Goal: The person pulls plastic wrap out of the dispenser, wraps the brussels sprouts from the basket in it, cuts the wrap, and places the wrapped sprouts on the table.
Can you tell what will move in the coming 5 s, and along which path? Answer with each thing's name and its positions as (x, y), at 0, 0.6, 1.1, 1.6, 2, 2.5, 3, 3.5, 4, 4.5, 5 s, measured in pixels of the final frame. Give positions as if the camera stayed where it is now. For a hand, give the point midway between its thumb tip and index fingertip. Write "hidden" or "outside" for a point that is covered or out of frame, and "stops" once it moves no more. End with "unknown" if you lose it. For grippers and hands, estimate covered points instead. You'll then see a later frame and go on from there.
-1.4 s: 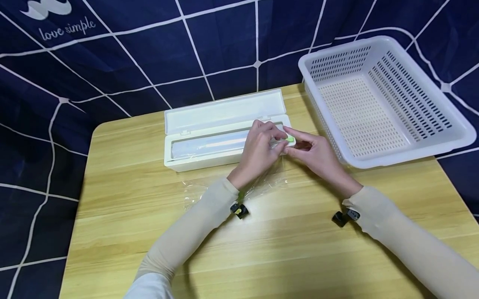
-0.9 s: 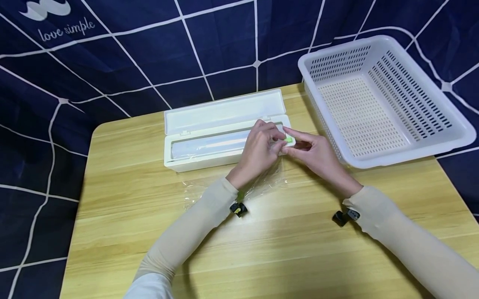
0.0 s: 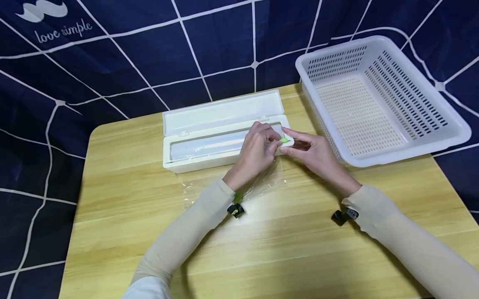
green slide cutter of the wrap dispenser: (284, 140) (282, 141) (274, 142) (270, 142) (267, 142) (264, 143) (261, 143) (258, 144) (249, 146) (246, 147) (243, 147)
left hand: (289, 141) (286, 142) (278, 143) (275, 144) (272, 144) (269, 144) (266, 146) (263, 146) (254, 148) (252, 149) (248, 149)

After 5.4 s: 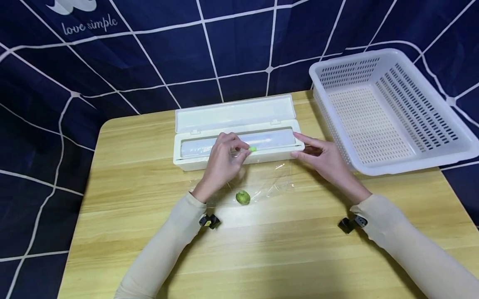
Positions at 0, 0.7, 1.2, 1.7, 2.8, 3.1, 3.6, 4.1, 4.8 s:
green slide cutter of the wrap dispenser: (252, 149) (250, 149) (247, 150) (244, 150) (242, 150) (241, 150) (238, 150) stops
left hand: (257, 151) (254, 152) (252, 152) (249, 152) (247, 152) (245, 152) (242, 153) stops

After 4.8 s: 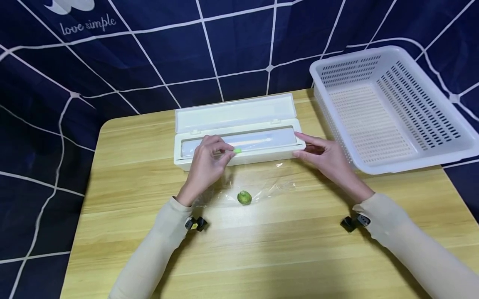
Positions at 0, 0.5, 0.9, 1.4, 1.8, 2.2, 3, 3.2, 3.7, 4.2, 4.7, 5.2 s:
green slide cutter of the wrap dispenser: (237, 150) (234, 151) (230, 151) (226, 152) (222, 153) (219, 153) (212, 153) (211, 154) (209, 154) stops
left hand: (241, 153) (237, 153) (233, 154) (230, 155) (226, 155) (222, 155) (216, 156) (215, 156) (211, 157) stops

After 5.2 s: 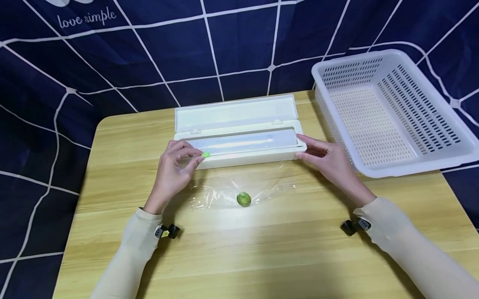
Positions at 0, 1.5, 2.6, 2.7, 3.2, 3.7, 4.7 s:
green slide cutter of the wrap dispenser: (206, 154) (192, 156) (186, 157) (186, 156) (182, 157) (178, 158) (177, 158)
left hand: (208, 157) (194, 158) (187, 159) (187, 159) (183, 161) (179, 162) (178, 167)

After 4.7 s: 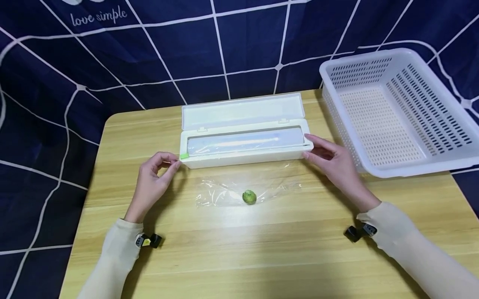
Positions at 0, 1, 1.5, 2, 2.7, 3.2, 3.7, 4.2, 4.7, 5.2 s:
left hand: (184, 164) (199, 188) (212, 193) (227, 196) (244, 201) (250, 201) (253, 200) stops
right hand: (314, 146) (321, 154) (299, 176) (283, 187) (266, 197) (263, 199) (260, 200) stops

